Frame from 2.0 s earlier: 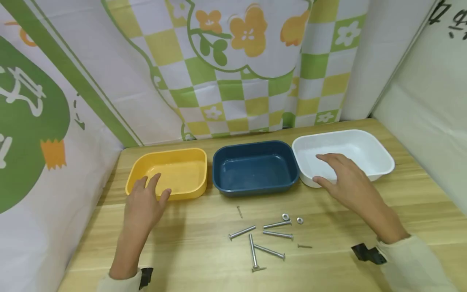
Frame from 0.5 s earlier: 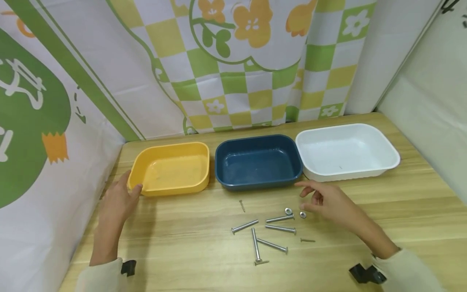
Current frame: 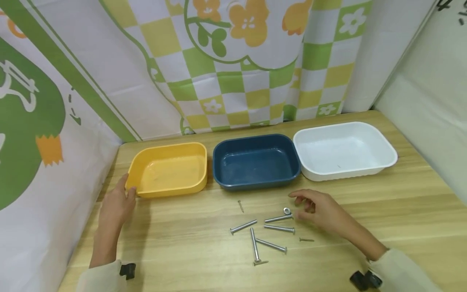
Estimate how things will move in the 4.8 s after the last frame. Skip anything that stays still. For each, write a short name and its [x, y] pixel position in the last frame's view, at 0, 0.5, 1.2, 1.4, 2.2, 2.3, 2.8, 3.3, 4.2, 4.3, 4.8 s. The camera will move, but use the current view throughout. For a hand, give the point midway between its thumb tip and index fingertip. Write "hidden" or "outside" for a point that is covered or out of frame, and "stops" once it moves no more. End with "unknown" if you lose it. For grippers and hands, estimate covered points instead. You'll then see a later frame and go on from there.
long silver bolt: [279, 218] [279, 218] [279, 218] [279, 221] [277, 211] [274, 210] [249, 197] [219, 179] [186, 174] [184, 176] [186, 181]
right hand: [294, 205] [291, 210] [285, 217] [285, 220] [285, 211] [283, 208] [257, 196] [228, 179] [195, 174] [194, 175] [194, 178]

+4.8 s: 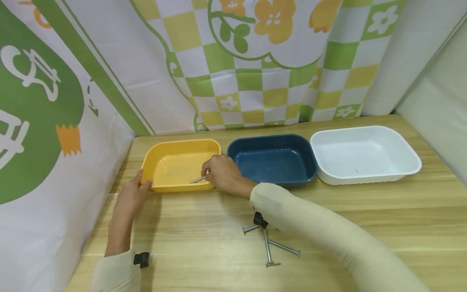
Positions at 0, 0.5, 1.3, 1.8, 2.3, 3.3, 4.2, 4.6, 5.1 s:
long silver bolt: [202, 178] [176, 161] stops
right hand: [208, 176] [211, 172] [220, 174] [230, 179] [240, 183] [266, 191] [266, 212] [260, 218] [257, 224]

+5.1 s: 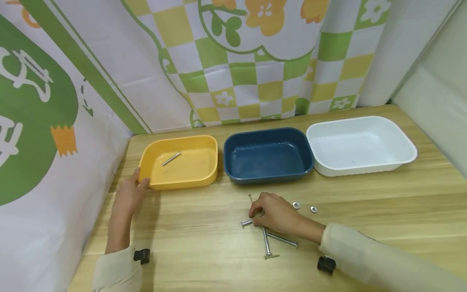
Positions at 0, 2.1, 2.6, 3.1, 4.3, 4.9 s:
long silver bolt: [252, 221] [212, 177] [199, 173] hidden [200, 167] [208, 171]
right hand: [255, 218] [216, 179] [202, 174] unknown

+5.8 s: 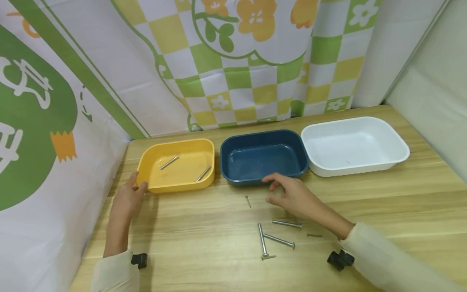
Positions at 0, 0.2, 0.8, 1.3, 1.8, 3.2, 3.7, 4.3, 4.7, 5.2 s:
long silver bolt: [287, 224] [287, 224] [287, 224] [287, 224] [287, 224] [257, 200] [225, 179] [198, 174] [190, 174] [191, 174]
right hand: [266, 189] [274, 193] [289, 208] [292, 220] [293, 223] [265, 199] [235, 179] [209, 173] [201, 173] [200, 173]

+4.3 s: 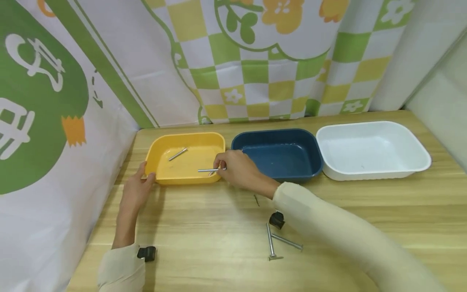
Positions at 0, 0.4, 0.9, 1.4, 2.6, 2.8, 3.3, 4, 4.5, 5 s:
long silver bolt: [212, 170] [203, 169] [205, 169] [177, 167] stops
right hand: [220, 169] [212, 168] [211, 168] [225, 165] [273, 190] [278, 195] [291, 204] [293, 226] [292, 241] [293, 236]

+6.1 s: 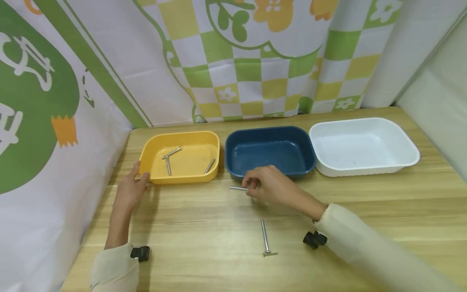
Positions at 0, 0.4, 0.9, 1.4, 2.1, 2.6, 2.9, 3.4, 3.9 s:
long silver bolt: [244, 189] [222, 172] [205, 165] [199, 171] [207, 168] stops
right hand: [248, 189] [227, 172] [209, 166] [208, 169] [214, 168] [233, 181] [243, 191] [264, 205] [270, 218]

